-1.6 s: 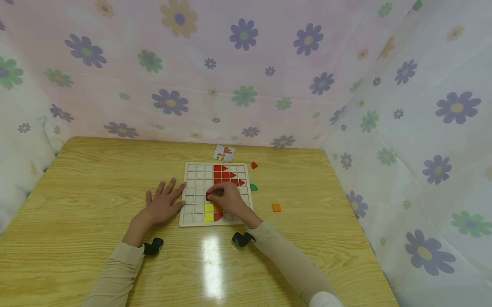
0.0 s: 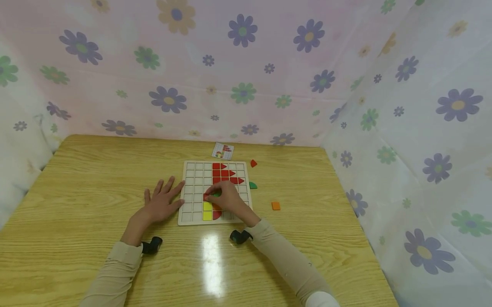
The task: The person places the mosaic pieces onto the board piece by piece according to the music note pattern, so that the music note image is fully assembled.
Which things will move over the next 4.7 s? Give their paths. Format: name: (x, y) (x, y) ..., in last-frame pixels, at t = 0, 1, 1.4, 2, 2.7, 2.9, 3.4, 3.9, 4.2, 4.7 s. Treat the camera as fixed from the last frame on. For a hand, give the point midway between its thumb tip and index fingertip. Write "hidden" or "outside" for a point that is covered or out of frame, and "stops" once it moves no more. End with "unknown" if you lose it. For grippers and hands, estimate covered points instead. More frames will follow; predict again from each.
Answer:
red quarter-circle tile: (254, 163) (254, 163) (254, 163) (254, 164) (254, 177) (254, 177) (237, 185) (214, 196) (202, 197) (198, 198)
right hand: (208, 197) (227, 178) (258, 159) (255, 165) (257, 176) (258, 177) (241, 183) (217, 196) (207, 196) (203, 196)

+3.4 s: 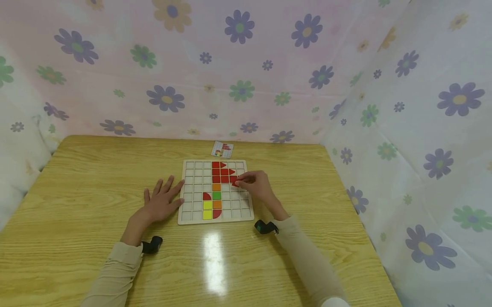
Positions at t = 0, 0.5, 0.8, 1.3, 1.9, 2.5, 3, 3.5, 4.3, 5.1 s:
red quarter-circle tile: (236, 183) (213, 195) (202, 196) stops
orange square tile: (276, 203) (276, 203) (276, 203) (276, 203) (276, 203) (276, 203) (275, 202) (275, 201) (267, 197) (219, 210)
right hand: (240, 182) (217, 195) (207, 195) (202, 195) (201, 196) (209, 189) (249, 193) (276, 201) (270, 198) (224, 212)

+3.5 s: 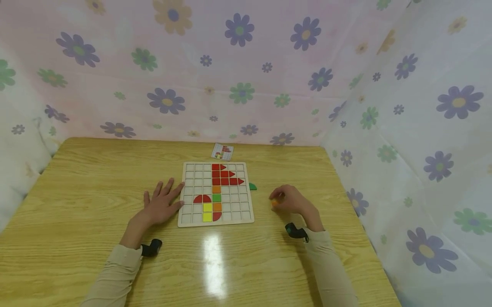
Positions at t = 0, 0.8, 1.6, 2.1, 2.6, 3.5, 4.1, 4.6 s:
orange square tile: (274, 203) (267, 199) (219, 212) (204, 209) (197, 207) stops
right hand: (276, 203) (270, 200) (224, 214) (207, 210) (201, 206) (200, 207) (208, 198) (250, 180)

